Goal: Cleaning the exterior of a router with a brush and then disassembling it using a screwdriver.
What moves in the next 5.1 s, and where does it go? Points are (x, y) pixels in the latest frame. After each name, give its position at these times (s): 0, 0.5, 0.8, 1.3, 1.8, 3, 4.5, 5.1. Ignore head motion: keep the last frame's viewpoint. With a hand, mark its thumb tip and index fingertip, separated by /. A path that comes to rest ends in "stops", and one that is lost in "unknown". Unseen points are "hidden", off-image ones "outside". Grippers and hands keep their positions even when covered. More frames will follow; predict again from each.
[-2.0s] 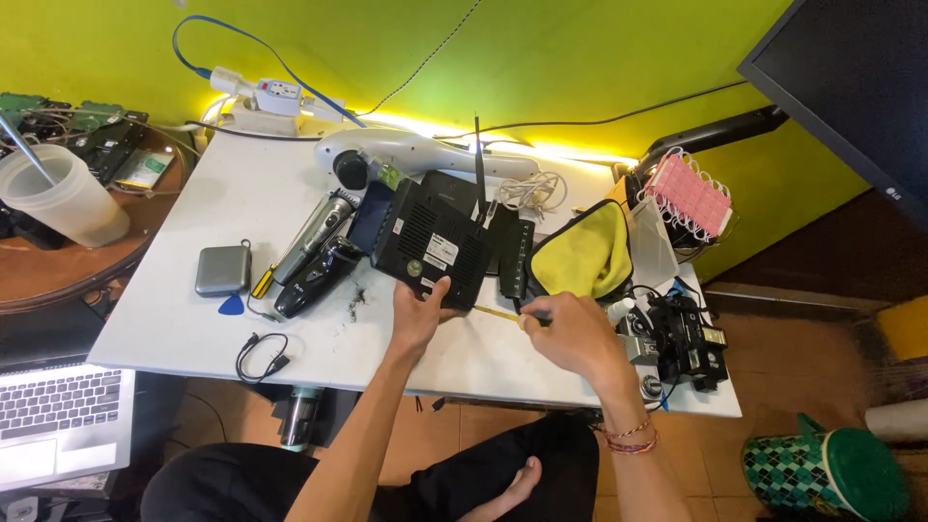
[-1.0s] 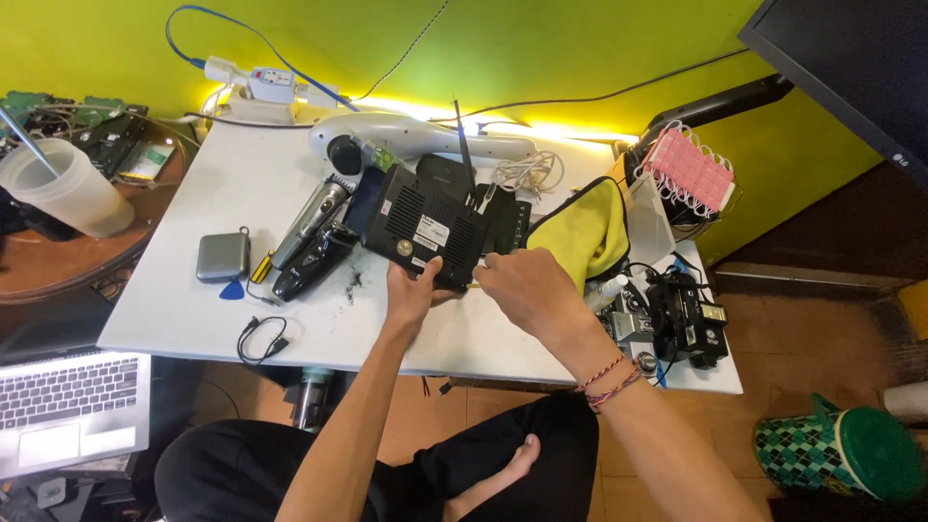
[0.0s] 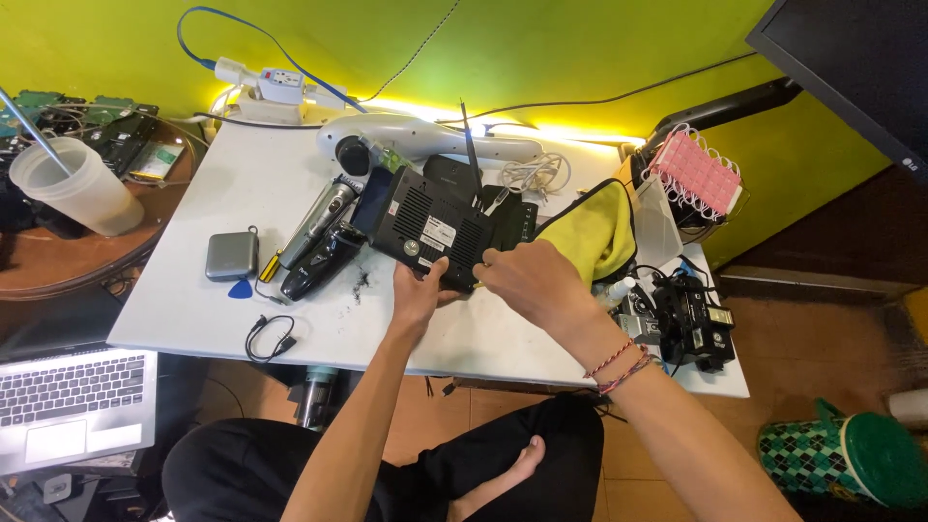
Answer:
yellow and black screwdriver: (484, 284) (489, 282) (491, 282) (495, 280) (489, 281) hidden (537, 248) (497, 263)
right hand: (515, 283)/(507, 283) (504, 290)/(496, 280) (504, 287)/(500, 282) (515, 279)/(512, 273) (515, 281)/(498, 274) (508, 279)/(490, 268) (540, 256)/(537, 241) (490, 277)/(490, 264)

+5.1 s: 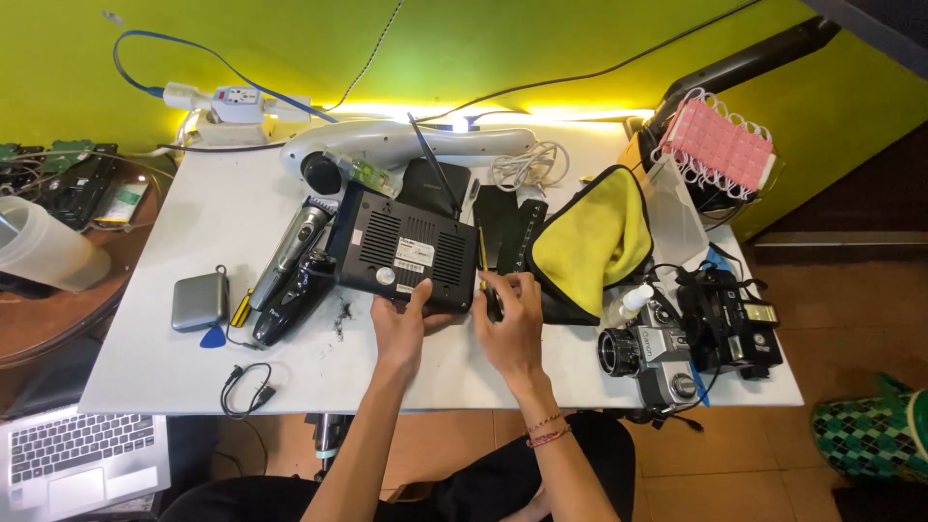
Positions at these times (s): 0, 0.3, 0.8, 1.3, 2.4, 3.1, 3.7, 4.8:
right hand: (481, 294)/(480, 279) (466, 308)/(471, 307) (469, 310)/(474, 311) stops

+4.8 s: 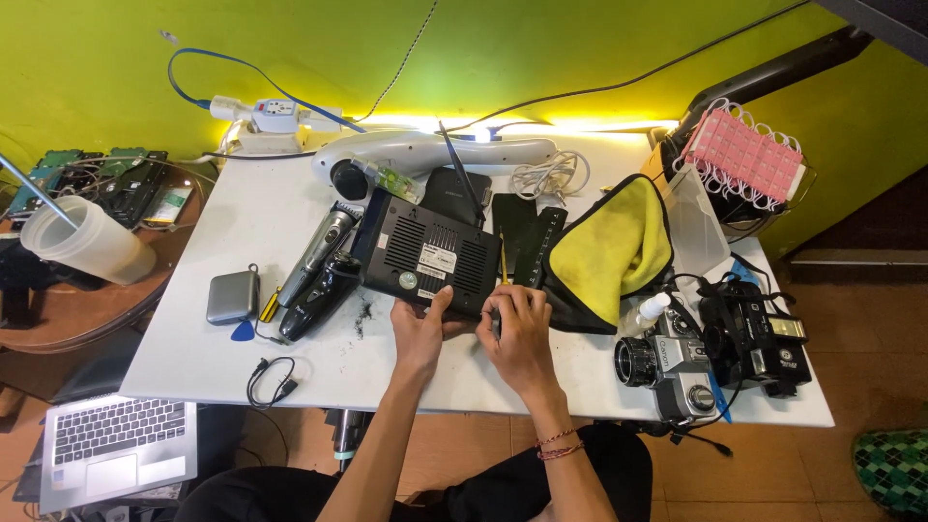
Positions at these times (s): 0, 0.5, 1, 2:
right hand: (488, 316)/(488, 316) (484, 317)/(492, 317) (518, 305)/(521, 306) (516, 304)/(520, 303)

